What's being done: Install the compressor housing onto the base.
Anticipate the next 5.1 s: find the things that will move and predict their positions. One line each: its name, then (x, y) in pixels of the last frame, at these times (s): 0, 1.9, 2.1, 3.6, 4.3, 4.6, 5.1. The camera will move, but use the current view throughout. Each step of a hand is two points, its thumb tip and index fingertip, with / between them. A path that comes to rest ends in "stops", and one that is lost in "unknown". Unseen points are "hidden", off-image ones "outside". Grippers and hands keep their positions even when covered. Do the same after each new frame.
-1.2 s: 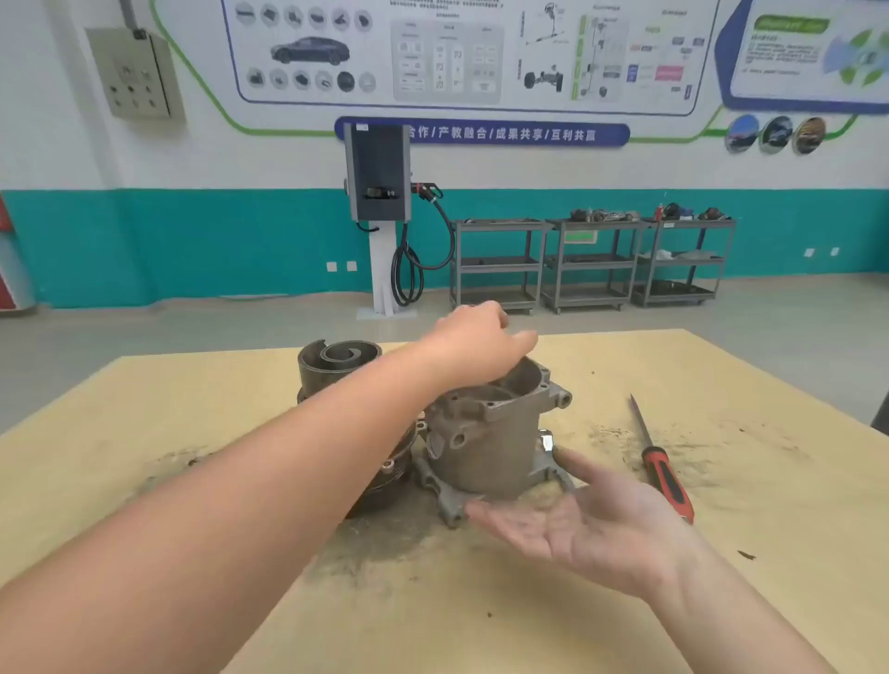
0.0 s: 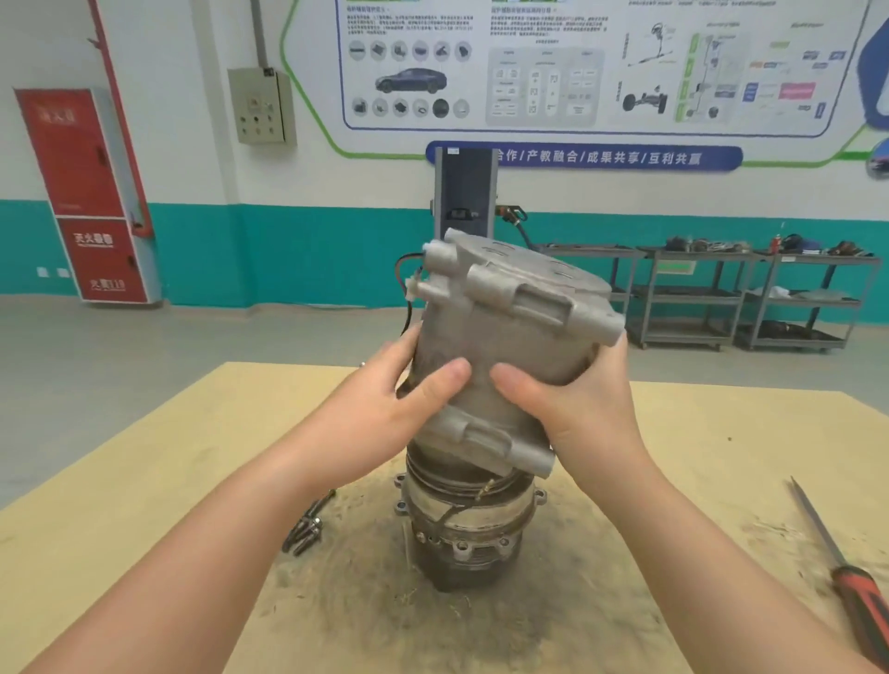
gray metal compressor housing: (503, 354) hidden (470, 396) (538, 419) (541, 420) (540, 423) (546, 419)
compressor base with scroll and pulley: (468, 525) hidden (443, 524) (510, 578) (511, 575) (509, 579) (502, 572)

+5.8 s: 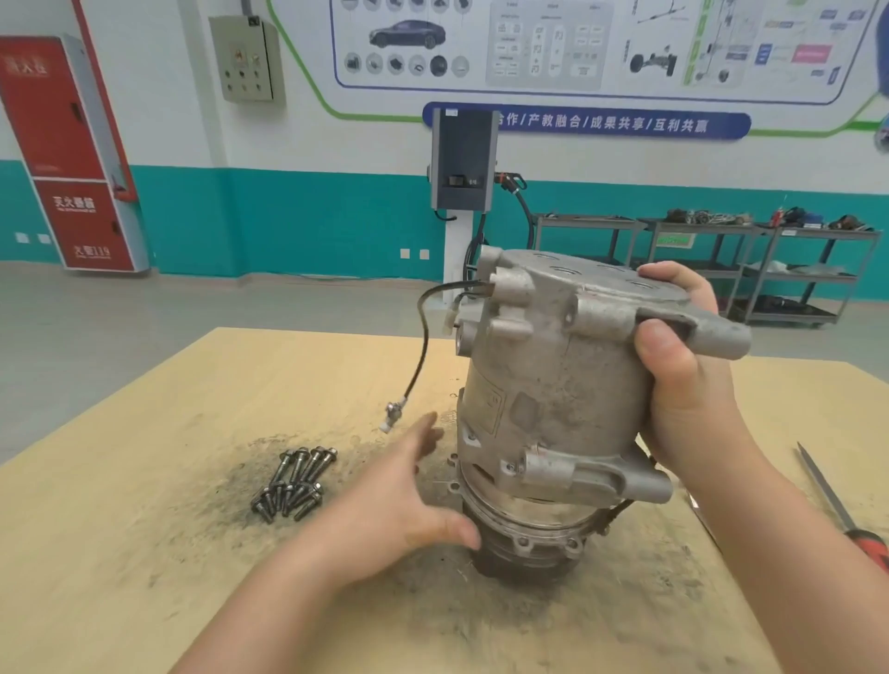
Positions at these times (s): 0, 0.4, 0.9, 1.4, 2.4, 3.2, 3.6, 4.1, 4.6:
gray metal compressor housing: (563, 375) (567, 363) (544, 413) (547, 409) (543, 414) (535, 418) (540, 417) (549, 413) (547, 410)
compressor base with scroll and pulley: (528, 535) (528, 532) (532, 558) (528, 554) stops
left hand: (502, 550)/(444, 399) (554, 567)/(496, 426) (555, 567)/(481, 457) (484, 533)/(457, 429) (512, 546)/(491, 449) (491, 518)/(479, 527) (512, 568)/(470, 555) (519, 541)/(464, 542) (492, 513)/(454, 536)
right hand: (627, 331)/(640, 273) (634, 326)/(670, 263) (563, 391)/(622, 313) (586, 374)/(622, 305) (572, 379)/(615, 309) (544, 383)/(624, 315) (565, 378)/(615, 312) (605, 363)/(597, 302) (605, 354)/(603, 297)

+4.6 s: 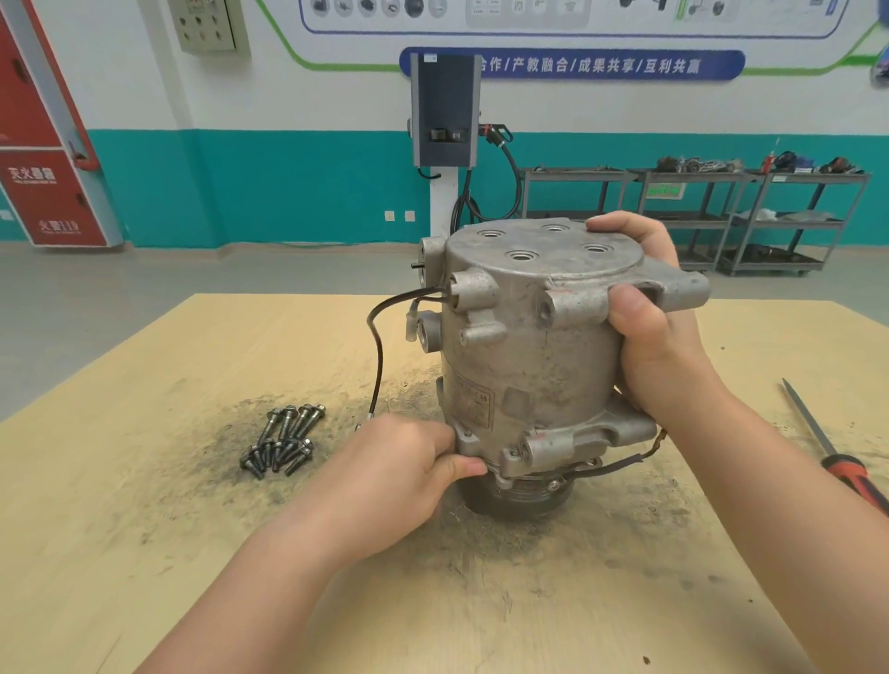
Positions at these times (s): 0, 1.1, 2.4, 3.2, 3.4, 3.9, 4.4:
left hand: (481, 454)/(443, 479) (481, 463)/(449, 482) (478, 502)/(450, 521) (456, 433)/(421, 476) (447, 422)/(417, 465) (472, 454)/(433, 485) (388, 404)/(371, 440)
right hand: (591, 283)/(588, 227) (582, 293)/(608, 232) (544, 362)/(572, 234) (606, 307)/(580, 231) (587, 302)/(599, 242) (581, 286)/(603, 243) (721, 295)/(755, 246)

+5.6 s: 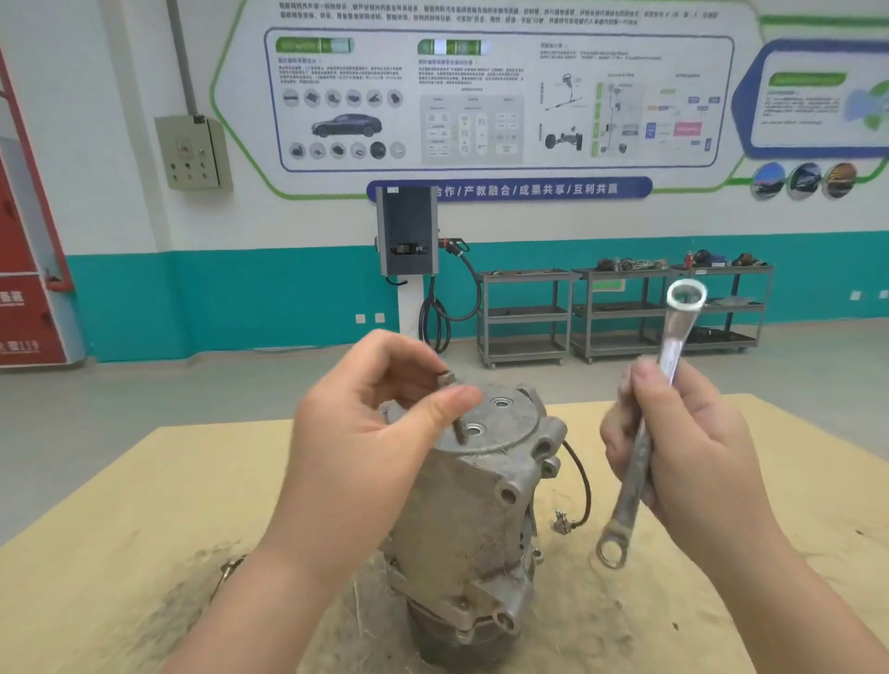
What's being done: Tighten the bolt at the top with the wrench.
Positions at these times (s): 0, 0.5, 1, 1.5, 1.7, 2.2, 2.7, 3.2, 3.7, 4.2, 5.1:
gray metal compressor housing: (465, 507) (465, 507) (484, 497) (485, 498) (470, 496) (469, 492) (465, 499) (457, 512) (472, 493) stops
silver offset ring wrench: (650, 424) (581, 364) (590, 353) (608, 355) (597, 359) (589, 364) (613, 373) (367, 455) (502, 360) (611, 467) (561, 368)
steel hex bolt: (454, 409) (479, 406) (503, 404) (503, 404) (503, 404) (502, 406) (501, 409) (496, 412) (492, 414) (451, 449) (490, 416)
left hand: (496, 391)/(449, 380) (501, 395)/(481, 402) (526, 455)/(460, 361) (526, 473)/(491, 387) (505, 462)/(481, 394) (471, 459)/(430, 345) (450, 583)/(412, 477) (435, 551)/(380, 464) (446, 576)/(401, 464) (446, 559)/(405, 477) (444, 573)/(397, 487)
right hand: (635, 356)/(621, 401) (584, 332)/(583, 333) (580, 336)/(596, 335) (604, 335)/(617, 341) (594, 337)/(601, 345) (583, 345)/(597, 345) (606, 355)/(620, 353) (384, 452)/(378, 440) (492, 357)/(488, 368) (568, 427)/(557, 432) (548, 363)/(538, 356)

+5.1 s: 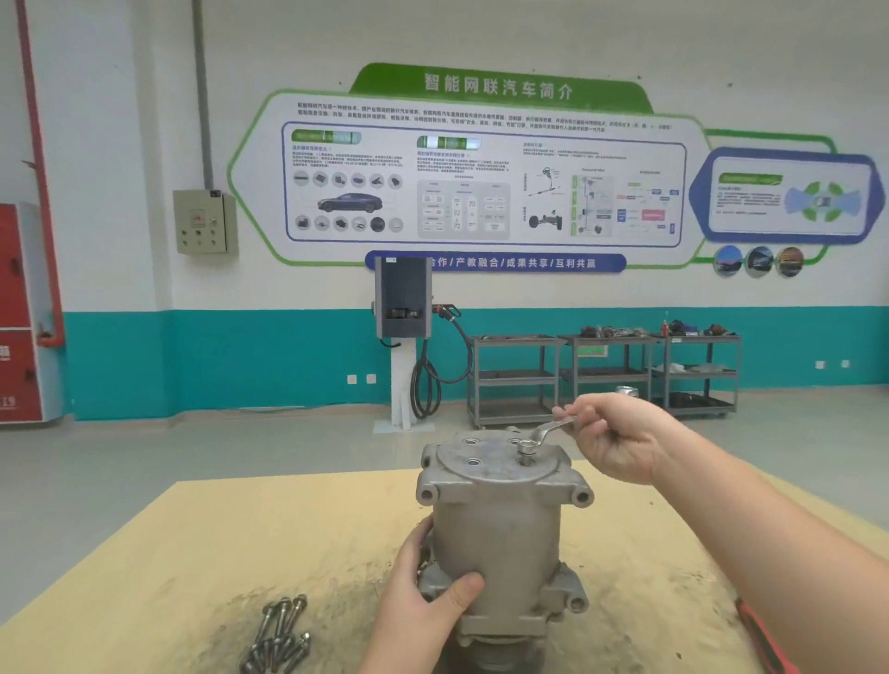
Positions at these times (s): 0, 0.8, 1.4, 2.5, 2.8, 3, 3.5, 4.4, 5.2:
gray metal compressor housing: (497, 535) (496, 538) (492, 540) (497, 537) (487, 558) (493, 550) (497, 533) (485, 547) (500, 537)
silver offset ring wrench: (572, 420) (482, 413) (583, 493) (624, 445) (476, 494) (390, 448) (525, 430) (388, 418) (642, 462)
right hand: (560, 417)/(550, 411) (478, 415)/(481, 416) (551, 470)/(549, 469) (594, 435)/(597, 427) (479, 472)/(479, 467) (367, 439)/(413, 446) (525, 398)/(515, 412) (404, 444)/(397, 410) (627, 453)/(657, 430)

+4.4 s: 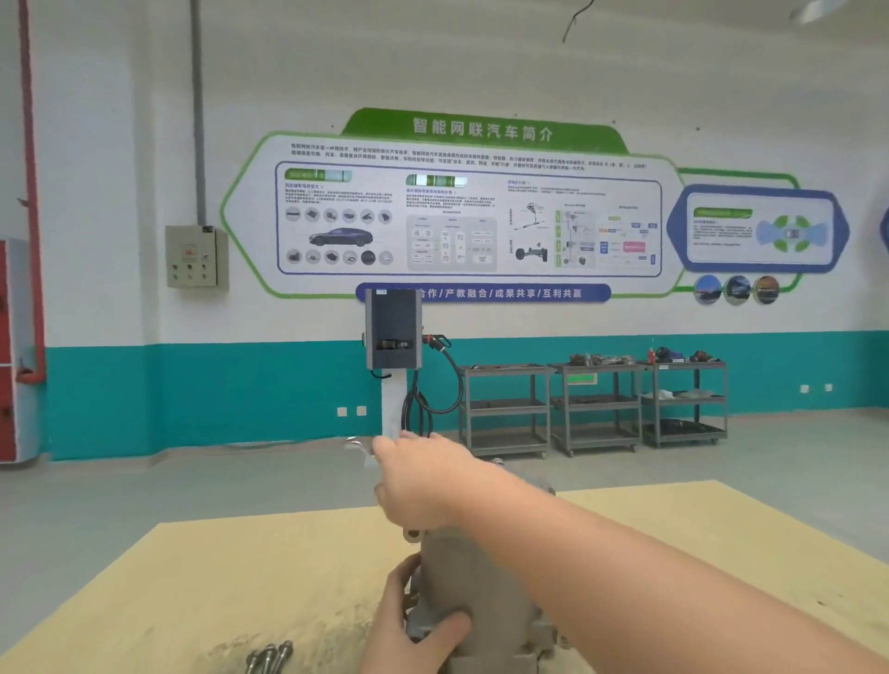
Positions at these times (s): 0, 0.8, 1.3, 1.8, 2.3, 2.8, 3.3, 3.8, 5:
gray metal compressor housing: (472, 584) (487, 573) (474, 589) (487, 574) (483, 568) (485, 574) (485, 565) (484, 572) (483, 576)
silver offset ring wrench: (375, 453) (621, 493) (379, 463) (526, 457) (564, 535) (397, 450) (526, 454) (585, 543) (614, 538)
left hand: (458, 632)/(428, 555) (469, 636)/(429, 557) (457, 625)/(426, 554) (466, 633)/(426, 559) (481, 641)/(437, 559) (470, 651)/(435, 561) (474, 648)/(434, 560) (474, 636)/(430, 562) (474, 641)/(431, 562)
right hand: (391, 480)/(384, 445) (607, 484)/(633, 461) (395, 478)/(390, 441) (521, 442)/(515, 455) (525, 505)/(510, 503) (396, 459)/(409, 471) (532, 440)/(526, 444) (543, 533)/(496, 519) (545, 514)/(504, 513)

